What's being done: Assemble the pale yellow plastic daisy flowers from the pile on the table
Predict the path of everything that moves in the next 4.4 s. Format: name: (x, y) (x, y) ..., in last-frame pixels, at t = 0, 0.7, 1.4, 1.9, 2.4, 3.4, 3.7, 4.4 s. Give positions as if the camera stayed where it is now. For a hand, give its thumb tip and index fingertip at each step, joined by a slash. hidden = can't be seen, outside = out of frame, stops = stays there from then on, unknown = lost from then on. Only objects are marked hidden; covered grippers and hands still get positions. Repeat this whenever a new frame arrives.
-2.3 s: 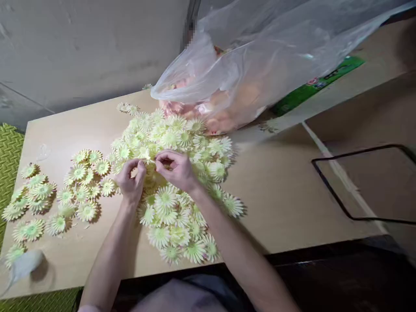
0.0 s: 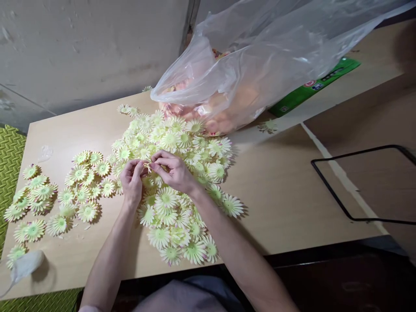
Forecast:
pale yellow plastic daisy: (148, 166) (147, 168) (149, 164) (156, 176) (151, 170) (153, 166) (148, 174) (146, 160)
right hand: (150, 165)/(153, 174) (151, 174)/(160, 182) (152, 162)/(162, 176) (160, 176)/(170, 192) (153, 167)/(163, 182) (156, 164)/(164, 179) (150, 174)/(159, 189) (147, 165)/(155, 169)

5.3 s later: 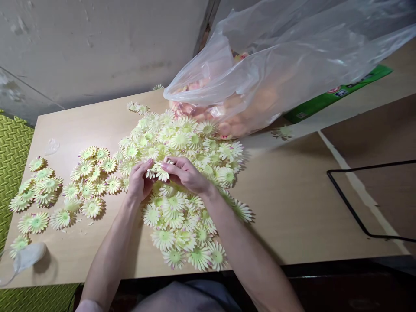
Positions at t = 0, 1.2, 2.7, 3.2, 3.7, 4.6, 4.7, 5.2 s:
pale yellow plastic daisy: (158, 171) (155, 160) (155, 165) (155, 166) (160, 160) stops
left hand: (154, 160)/(152, 165) (159, 163)/(148, 154) (159, 166)/(157, 160) (160, 166)/(157, 161) (161, 165)/(160, 164) (160, 163)/(160, 167) (156, 160)/(156, 166) (150, 159)/(151, 163)
right hand: (161, 167)/(165, 174) (164, 167)/(161, 161) (163, 169)/(160, 167) (163, 170)/(161, 167) (163, 168)/(162, 166) stops

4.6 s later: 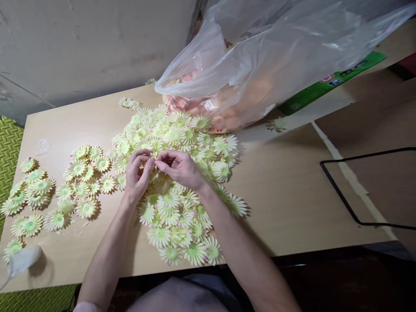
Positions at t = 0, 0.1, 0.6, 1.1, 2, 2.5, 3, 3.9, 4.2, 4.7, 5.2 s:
pale yellow plastic daisy: (153, 159) (153, 159) (150, 159) (155, 160) (154, 163) (154, 162) (153, 164) (151, 171) (152, 168) hidden hidden
pale yellow daisy petal stack: (107, 184) (107, 184) (107, 184) (107, 184) (107, 184) (107, 184) (107, 184) (107, 184) (107, 184) (107, 184) (92, 183)
left hand: (153, 161)/(153, 164) (148, 158)/(149, 164) (143, 157)/(144, 161) (155, 164)/(154, 164) (152, 159)/(151, 161) (152, 159)/(152, 162) (154, 161)/(154, 162) (148, 162)/(150, 164) (145, 163)/(148, 161) (91, 150)/(88, 150) (100, 180)/(94, 181)
right hand: (155, 166)/(155, 164) (159, 162)/(159, 163) (158, 158)/(157, 162) (151, 171)/(163, 174) (155, 165)/(160, 174) (156, 164)/(162, 175) (154, 167)/(159, 171) (183, 145)/(198, 161) (176, 143)/(193, 155) (143, 185)/(139, 182) (153, 187)/(152, 172)

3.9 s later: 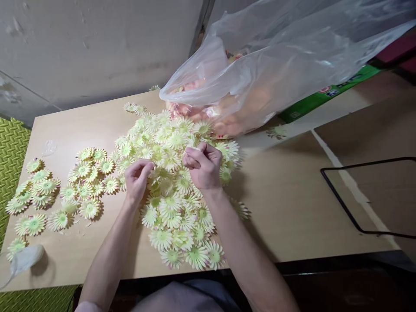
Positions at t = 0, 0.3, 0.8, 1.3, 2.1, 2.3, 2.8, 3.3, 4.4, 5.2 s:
pale yellow daisy petal stack: (111, 185) (111, 185) (111, 185) (97, 184) (159, 150) (159, 151) (158, 150) (160, 154) (146, 151) (158, 156)
left hand: (152, 164)/(154, 167) (149, 165)/(153, 164) (98, 151)/(95, 151) (104, 181)/(99, 182) (159, 156)/(156, 146) (158, 156)/(155, 146) (156, 155)/(154, 146) (158, 158)/(159, 151) (138, 148)/(140, 154) (157, 157)/(156, 153)
right hand: (186, 149)/(201, 165) (180, 148)/(196, 159) (147, 187)/(142, 184) (156, 189)/(156, 175) (161, 156)/(160, 154) (161, 157)/(159, 155) (162, 156)/(161, 153) (160, 162)/(162, 155) (173, 156)/(189, 163) (159, 159)/(159, 160)

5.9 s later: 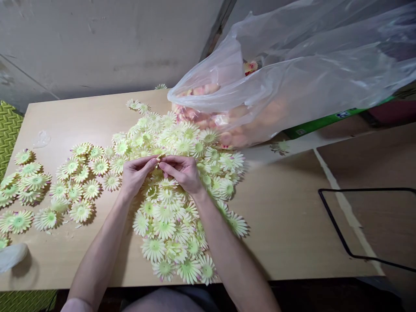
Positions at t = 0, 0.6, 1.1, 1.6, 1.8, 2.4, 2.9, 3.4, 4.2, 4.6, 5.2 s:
pale yellow daisy petal stack: (159, 159) (156, 161) (156, 165) (157, 159) (154, 160) (138, 151) (160, 159) (156, 160) stops
left hand: (158, 162)/(157, 156) (155, 160)/(157, 160) (155, 159)/(157, 160) (154, 159)/(157, 157) (152, 157)/(152, 159) (129, 148)/(134, 154) (158, 162)/(158, 157) (155, 160)/(154, 156) (155, 160)/(156, 159) (157, 163)/(155, 160) (156, 162)/(154, 163)
right hand: (159, 166)/(159, 164) (160, 163)/(158, 164) (162, 163)/(161, 164) (157, 165)/(157, 169) (157, 166)/(157, 171) (167, 172)/(183, 177) (160, 165)/(158, 160) (158, 169)/(156, 163) stops

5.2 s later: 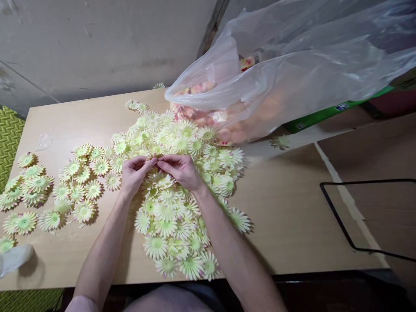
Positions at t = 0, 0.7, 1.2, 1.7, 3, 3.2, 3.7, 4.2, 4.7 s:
pale yellow daisy petal stack: (156, 159) (156, 159) (156, 159) (157, 158) (155, 161) (156, 161) (154, 161) (152, 158) (148, 155)
left hand: (156, 161)/(154, 162) (156, 161)/(154, 162) (157, 161)/(154, 162) (156, 161)/(155, 160) (153, 157)/(153, 159) (158, 161)/(155, 159) (158, 163)/(156, 160) (146, 154)/(146, 160) (143, 152)/(140, 157)
right hand: (158, 167)/(155, 161) (158, 167)/(156, 162) (158, 167)/(156, 161) (159, 165)/(156, 161) (159, 164)/(158, 164) (158, 163)/(158, 164) (156, 166)/(157, 166) (157, 164)/(163, 171) (161, 168)/(171, 173)

